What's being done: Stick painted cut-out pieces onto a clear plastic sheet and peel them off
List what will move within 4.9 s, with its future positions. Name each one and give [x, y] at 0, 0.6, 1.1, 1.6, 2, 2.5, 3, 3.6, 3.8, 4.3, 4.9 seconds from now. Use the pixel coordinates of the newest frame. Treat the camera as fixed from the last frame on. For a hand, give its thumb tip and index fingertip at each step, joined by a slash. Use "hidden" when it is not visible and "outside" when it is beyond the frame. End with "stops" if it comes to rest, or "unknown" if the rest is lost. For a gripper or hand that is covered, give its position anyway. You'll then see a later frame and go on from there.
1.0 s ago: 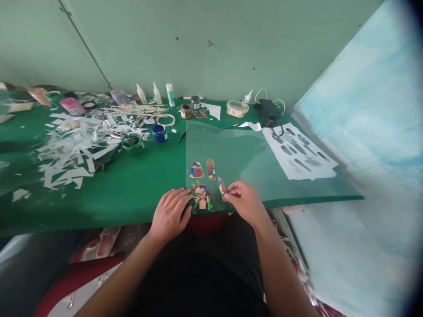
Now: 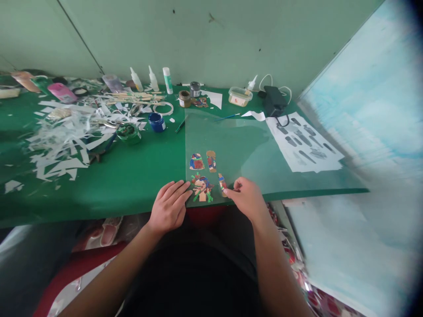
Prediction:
left hand: [182, 204]/[195, 193] [182, 203]/[195, 193] [192, 209]/[195, 193] [194, 208]/[196, 195] [195, 207]/[196, 195] [195, 207]/[195, 195] [195, 206]/[194, 195] [195, 207]/[195, 194] [193, 207]/[194, 194] [184, 205]/[189, 203] [184, 203]/[189, 203]
right hand: [226, 190]/[236, 192] [227, 192]/[222, 187] [229, 203]/[220, 194] [232, 200]/[225, 196] [223, 206]/[226, 189] [214, 194]/[222, 175] [214, 194]/[220, 176] [217, 196]/[220, 178] [220, 208]/[222, 189] [228, 204]/[222, 194] [227, 202]/[221, 193]

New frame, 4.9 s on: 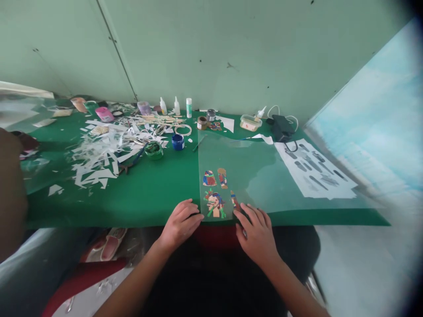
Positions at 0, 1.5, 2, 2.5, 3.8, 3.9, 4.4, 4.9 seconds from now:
slim tapered painted cut-out: hidden hidden [231, 142] [241, 165] [234, 174] stops
left hand: [199, 219]/[204, 219] [201, 154]/[206, 152] [202, 154]/[204, 154] stops

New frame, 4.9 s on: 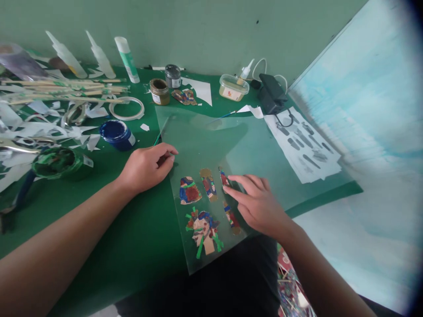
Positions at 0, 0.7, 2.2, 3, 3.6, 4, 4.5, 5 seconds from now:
left hand: [172, 159]/[175, 155] [177, 163]/[177, 164] [177, 162]/[177, 165] [176, 162]/[176, 165] [176, 163]/[176, 165] [176, 162]/[176, 165] [174, 162]/[176, 166] [169, 157]/[177, 157]
right hand: [241, 198]/[224, 190] [254, 200]/[229, 192] [246, 195]/[223, 184] [249, 196]/[227, 183] [240, 188]/[221, 174] [248, 198]/[224, 186] [243, 191]/[223, 185] [179, 100]/[187, 102]

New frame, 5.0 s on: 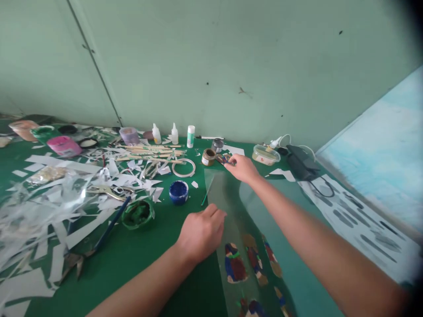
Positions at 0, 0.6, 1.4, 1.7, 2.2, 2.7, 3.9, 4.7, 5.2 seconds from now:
wide red, blue and gold painted cut-out: [227, 160] [229, 157] [228, 201] [227, 217] [221, 216] [219, 218] [225, 225] stops
left hand: [218, 219]/[223, 218] [221, 229]/[226, 227] [221, 215]/[216, 192] [210, 208]/[212, 201] [207, 211]/[211, 191] [206, 213]/[213, 193] [207, 214]/[210, 207] [215, 217]/[211, 210] [221, 228]/[215, 212]
right hand: [225, 165]/[230, 166] [229, 157]/[228, 158] [234, 202]/[229, 203] [229, 215]/[228, 201] [221, 219]/[221, 204] [220, 222]/[216, 201] [235, 237]/[222, 239] [245, 239]/[228, 234] [247, 235]/[230, 229]

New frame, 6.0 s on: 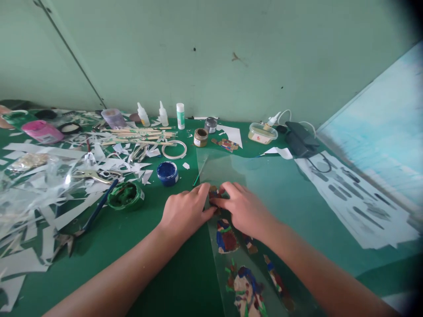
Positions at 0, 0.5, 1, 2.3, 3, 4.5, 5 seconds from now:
oblong red, blue and gold painted cut-out: [228, 145] [228, 145] [228, 145] [228, 145] [228, 145] [241, 192] [238, 190]
left hand: [210, 206]/[207, 191] [211, 208]/[207, 193] [212, 207]/[208, 193] [214, 207]/[211, 194] [213, 211]/[206, 214] [215, 202]/[213, 204] [216, 205]/[214, 207]
right hand: [228, 204]/[213, 203] [225, 200]/[211, 198] [226, 195]/[212, 192] [234, 201]/[218, 196] [233, 205]/[217, 199] [248, 190]/[235, 179] [238, 185]/[238, 190]

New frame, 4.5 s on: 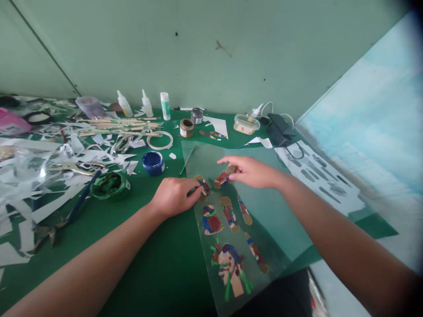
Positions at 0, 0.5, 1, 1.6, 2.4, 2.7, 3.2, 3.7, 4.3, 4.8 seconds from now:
oblong red, blue and gold painted cut-out: [224, 177] [221, 176] [219, 182] [217, 180] [218, 181] [220, 190] stops
right hand: [230, 175]/[218, 167] [222, 171]/[222, 176] [220, 178]/[215, 168] [219, 176]/[216, 168] [229, 185]/[216, 184] [234, 198]/[219, 195] [237, 208]/[221, 202] [242, 207]/[226, 203] [242, 207]/[225, 200] [235, 204]/[222, 206]

